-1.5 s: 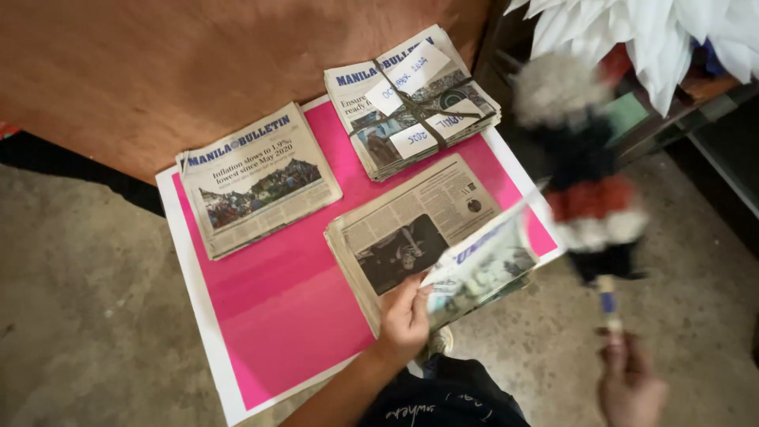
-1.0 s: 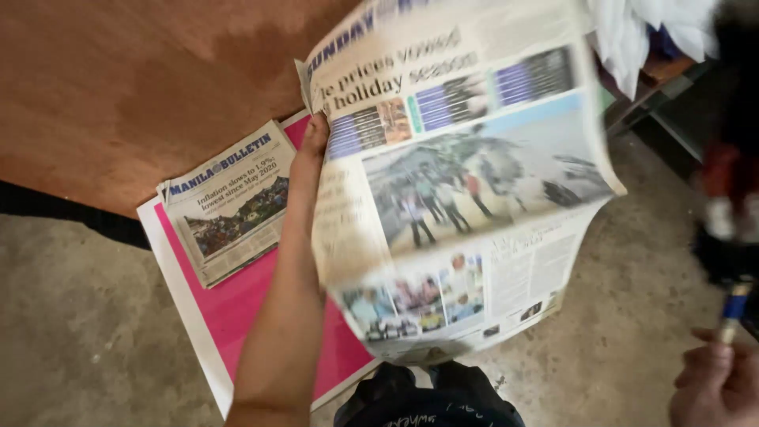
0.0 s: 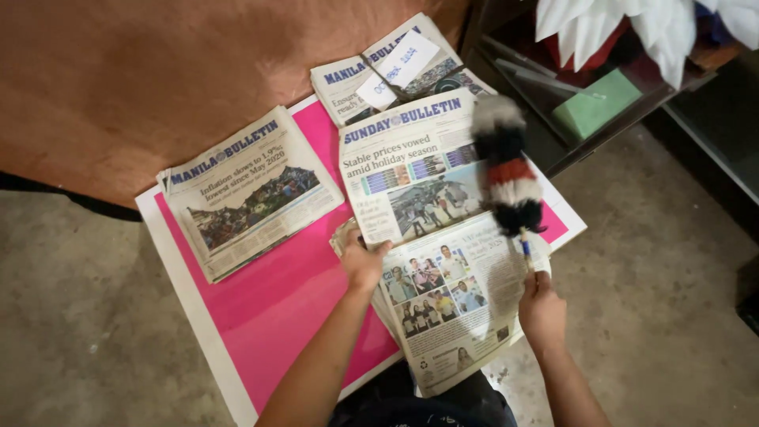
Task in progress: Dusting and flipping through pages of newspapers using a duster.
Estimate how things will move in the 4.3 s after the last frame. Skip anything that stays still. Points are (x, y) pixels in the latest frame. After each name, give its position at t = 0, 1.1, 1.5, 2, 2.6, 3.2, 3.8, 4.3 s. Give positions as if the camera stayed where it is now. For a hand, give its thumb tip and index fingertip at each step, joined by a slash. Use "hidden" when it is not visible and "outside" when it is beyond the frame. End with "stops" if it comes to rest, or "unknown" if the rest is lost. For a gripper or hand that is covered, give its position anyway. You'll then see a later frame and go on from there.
black, red and white duster: (514, 181) (525, 221) (498, 272) (501, 302) (605, 236) (608, 231) (598, 223) (486, 228)
Sunday Bulletin newspaper: (441, 235) (434, 224) (436, 210) (437, 209) (444, 220) (439, 220) (447, 228) (403, 246)
left hand: (392, 244)/(368, 234) (366, 226)/(356, 224) (365, 221)/(357, 222) (366, 219)/(358, 222) (515, 337)/(517, 323) (488, 337)/(491, 320) (452, 298)/(450, 295) (327, 359)/(322, 352)
right hand: (530, 278)/(529, 284) (564, 322)/(563, 324) (566, 376)/(564, 365) (583, 399)/(580, 382) (622, 356)/(607, 363) (628, 357)/(609, 369) (608, 350)/(589, 354) (535, 324)/(536, 313)

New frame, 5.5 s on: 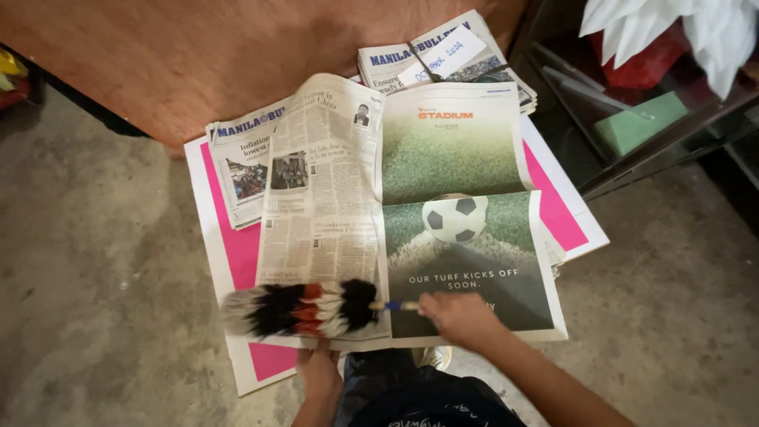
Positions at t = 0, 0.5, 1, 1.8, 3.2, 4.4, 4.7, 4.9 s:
black, red and white duster: (318, 310) (335, 217) (332, 190) (540, 151) (605, 240) (583, 214) (540, 220) (541, 221)
Sunday Bulletin newspaper: (385, 210) (387, 214) (386, 217) (386, 221) (411, 208) (412, 213) (412, 206) (411, 202)
left hand: (322, 339)/(321, 331) (318, 336)/(319, 332) (316, 335)/(320, 332) (329, 335)/(347, 349) (500, 327)/(508, 312) (438, 275)/(432, 270) (353, 289)/(352, 281) (307, 320)/(305, 310)
right hand: (428, 307)/(431, 303) (437, 244)/(443, 243) (439, 231)/(430, 218) (546, 279)/(554, 263) (613, 361)/(597, 368) (580, 339)/(561, 344) (551, 323)/(541, 330) (554, 322)/(546, 327)

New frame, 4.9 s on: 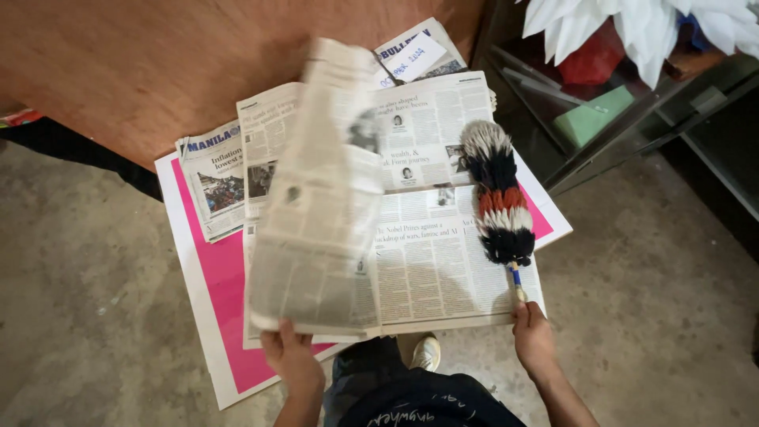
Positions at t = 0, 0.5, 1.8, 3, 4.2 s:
black, red and white duster: (504, 211) (492, 202) (308, 205) (383, 201) (597, 246)
Sunday Bulletin newspaper: (377, 202) (365, 205) (363, 208) (364, 212) (374, 205)
left hand: (282, 323)/(281, 314) (261, 323)/(265, 333) (265, 329)/(267, 336) (323, 302)/(314, 285) (436, 332)/(438, 323)
right hand: (523, 306)/(517, 313) (512, 307)/(507, 311) (397, 255)/(409, 255) (444, 281)/(447, 286) (606, 358)/(590, 370)

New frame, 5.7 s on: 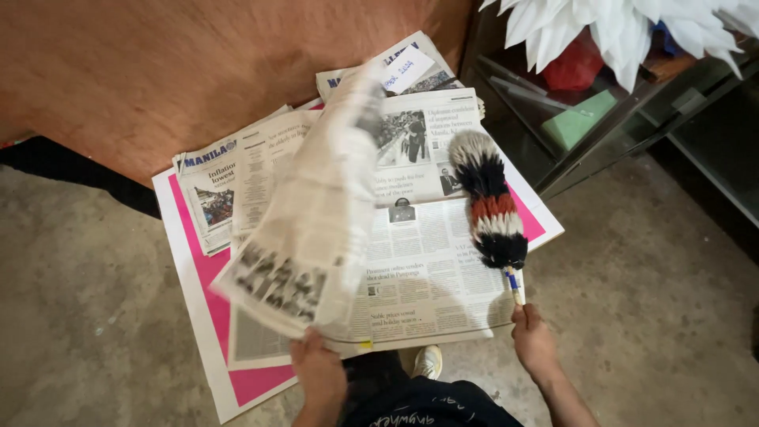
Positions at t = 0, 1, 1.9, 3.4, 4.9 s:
black, red and white duster: (496, 216) (478, 127) (444, 112) (358, 295) (416, 233)
Sunday Bulletin newspaper: (362, 216) (360, 223) (387, 225) (381, 223) (376, 220)
left hand: (322, 342)/(319, 331) (244, 227)/(237, 251) (272, 237)/(257, 239) (249, 232)/(250, 237) (252, 231)/(252, 237)
right hand: (520, 308)/(514, 321) (496, 213)/(511, 223) (494, 194)/(485, 207) (460, 364)/(438, 334) (484, 319)/(484, 301)

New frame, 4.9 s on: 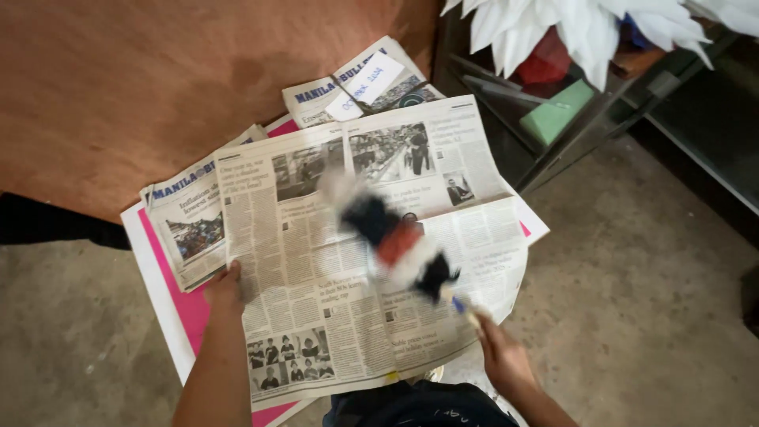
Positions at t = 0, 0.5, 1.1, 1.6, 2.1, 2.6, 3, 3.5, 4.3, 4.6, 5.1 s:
black, red and white duster: (403, 251) (578, 232) (568, 220) (542, 190) (521, 183) (525, 184) (535, 181) (550, 177) (513, 159) (337, 240) (440, 155)
Sunday Bulletin newspaper: (362, 237) (363, 238) (367, 237) (365, 240) (363, 244) (367, 244) (361, 244) (378, 241) (371, 245) (385, 243) (383, 242)
left hand: (234, 263)/(235, 269) (327, 287)/(325, 240) (446, 360)/(462, 327) (504, 284)/(493, 284) (486, 299)/(477, 287) (483, 281)/(476, 279) (463, 279)/(457, 273) (251, 334)/(250, 336) (251, 291)/(243, 302) (270, 267)/(253, 279) (253, 273)/(251, 283)
right hand: (480, 335)/(478, 315) (551, 316)/(550, 326) (537, 307)/(555, 316) (508, 310)/(533, 311) (506, 311)/(519, 296) (497, 296)/(519, 299) (515, 297)/(537, 304) (547, 289)/(558, 293) (535, 257)/(548, 274) (413, 302)/(424, 297) (469, 258)/(470, 251)

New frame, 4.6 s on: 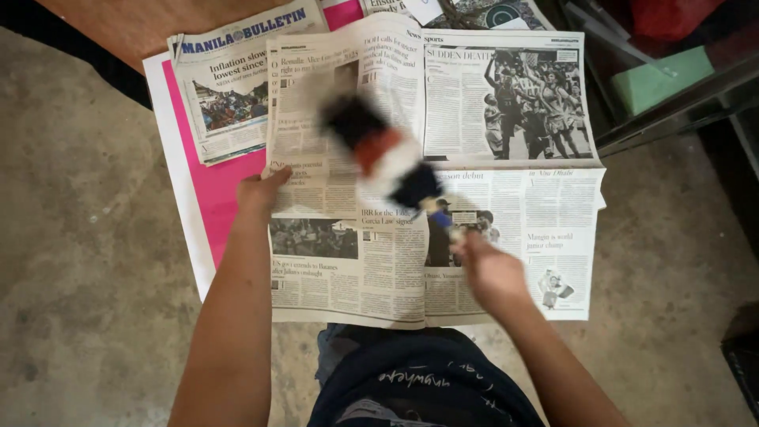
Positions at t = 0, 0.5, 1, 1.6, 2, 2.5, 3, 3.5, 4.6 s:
black, red and white duster: (384, 159) (529, 88) (472, 114) (408, 215) (501, 127) (559, 244) (636, 227) (674, 226) (744, 186)
Sunday Bulletin newspaper: (425, 176) (419, 174) (416, 174) (414, 170) (413, 155) (414, 157) (423, 159) (424, 160) (427, 171)
left hand: (295, 169)/(273, 177) (273, 171)/(268, 180) (267, 175)/(266, 182) (261, 173)/(264, 182) (261, 167)/(266, 171) (259, 173)/(262, 179) (442, 232)/(455, 222) (477, 298)/(481, 268) (554, 224)/(543, 219)
right hand: (454, 249)/(465, 246) (519, 216)/(520, 209) (492, 237)/(499, 234) (490, 283)/(483, 310) (533, 237)/(524, 254) (583, 336)/(582, 342) (582, 269)/(568, 262) (585, 271)/(589, 283) (583, 271)/(596, 276)

